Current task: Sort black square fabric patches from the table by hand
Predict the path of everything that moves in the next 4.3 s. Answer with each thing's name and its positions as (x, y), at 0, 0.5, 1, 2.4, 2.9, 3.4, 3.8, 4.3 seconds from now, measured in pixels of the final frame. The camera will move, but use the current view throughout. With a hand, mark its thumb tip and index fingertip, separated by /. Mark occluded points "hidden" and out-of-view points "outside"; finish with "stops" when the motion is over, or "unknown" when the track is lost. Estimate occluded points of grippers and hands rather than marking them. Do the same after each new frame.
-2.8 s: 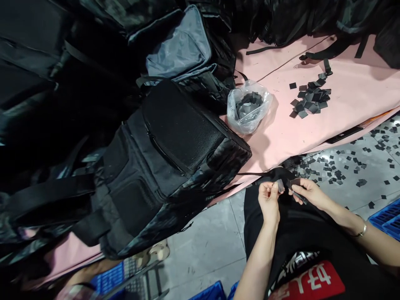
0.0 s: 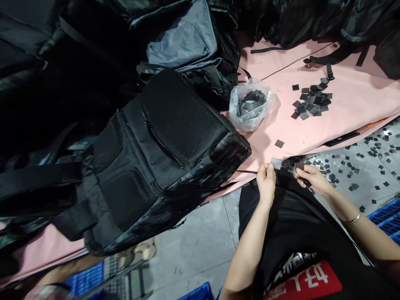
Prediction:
bunch of black fabric patches: (299, 167) (295, 179) (303, 184) (307, 181) (312, 180) (306, 184) (313, 187) (310, 184)
black square fabric patch: (276, 163) (277, 144) stops
black square fabric patch: hidden hidden hidden hidden hidden hidden (292, 171) (269, 147)
left hand: (272, 162)/(271, 170) (294, 173)/(291, 176) (275, 149)/(268, 147) unknown
right hand: (296, 170)/(297, 175) (291, 183)/(299, 190) (301, 175)/(301, 185) (301, 174)/(308, 184) (310, 169)/(309, 173) (299, 175)/(299, 180) (307, 174)/(311, 186) (305, 170)/(307, 182)

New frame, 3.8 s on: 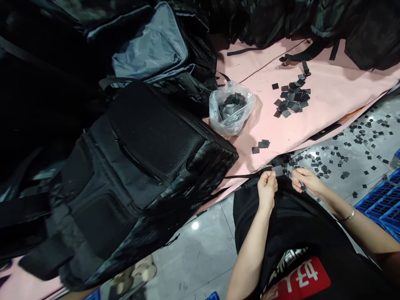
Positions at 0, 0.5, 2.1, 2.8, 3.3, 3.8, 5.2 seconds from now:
bunch of black fabric patches: (299, 183) (296, 181) (300, 182) (298, 175) (300, 179) (296, 180) (300, 181)
black square fabric patch: (277, 171) (254, 149) hidden hidden hidden hidden hidden
black square fabric patch: hidden hidden hidden hidden (266, 152) (258, 147) hidden
left hand: (277, 172)/(274, 178) (280, 168)/(279, 164) (289, 172)/(287, 170) (285, 180)/(289, 178) (267, 156)/(268, 161) (293, 176)/(292, 177) (284, 180)/(287, 179)
right hand: (292, 171)/(298, 182) (290, 168)/(294, 179) (293, 175)/(288, 173) (295, 170)/(301, 177) (295, 175)/(290, 170) (290, 173)/(295, 181) (293, 170)/(292, 177)

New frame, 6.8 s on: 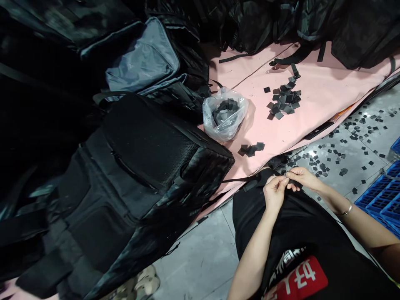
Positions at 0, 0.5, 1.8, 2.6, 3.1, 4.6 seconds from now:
bunch of black fabric patches: (292, 181) (295, 176) (288, 180) (287, 179) (290, 195) (266, 184)
left hand: (286, 179)/(287, 177) (270, 175)/(272, 173) (289, 182)/(283, 190) (291, 186)/(286, 181) (295, 200)/(290, 200) (273, 191)/(268, 185)
right hand: (285, 174)/(288, 182) (289, 170)/(285, 172) (286, 189)/(290, 185) (289, 178)/(293, 185) (291, 194)/(305, 202) (268, 180)/(284, 187)

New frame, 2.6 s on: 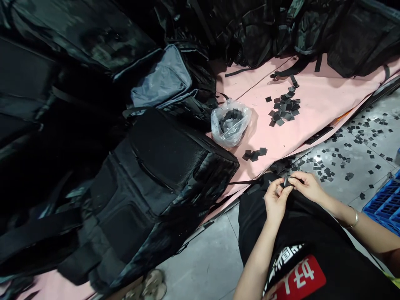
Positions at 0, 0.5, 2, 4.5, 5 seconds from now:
bunch of black fabric patches: (287, 181) (289, 195) (267, 184) hidden hidden
left hand: (291, 186)/(286, 182) (294, 200)/(290, 200) (272, 190)/(269, 185) (259, 199)/(260, 206) unknown
right hand: (289, 180)/(293, 186) (290, 193)/(303, 202) (268, 181)/(283, 187) unknown

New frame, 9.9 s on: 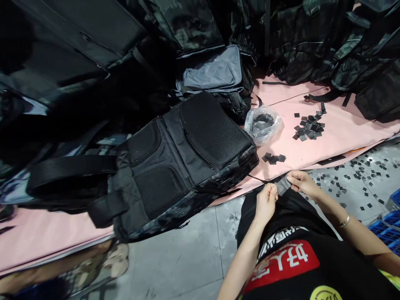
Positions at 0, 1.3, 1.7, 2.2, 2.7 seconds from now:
bunch of black fabric patches: (284, 184) (285, 181) (291, 177) (306, 170) (302, 174)
left hand: (277, 187)/(276, 197) (285, 182)/(284, 188) (289, 178)/(287, 184) (270, 160)/(271, 161) (268, 162)/(268, 163)
right hand: (286, 177)/(291, 183) (287, 181)/(285, 181) (293, 171)/(289, 173) (308, 167)/(310, 175) (303, 171)/(300, 177)

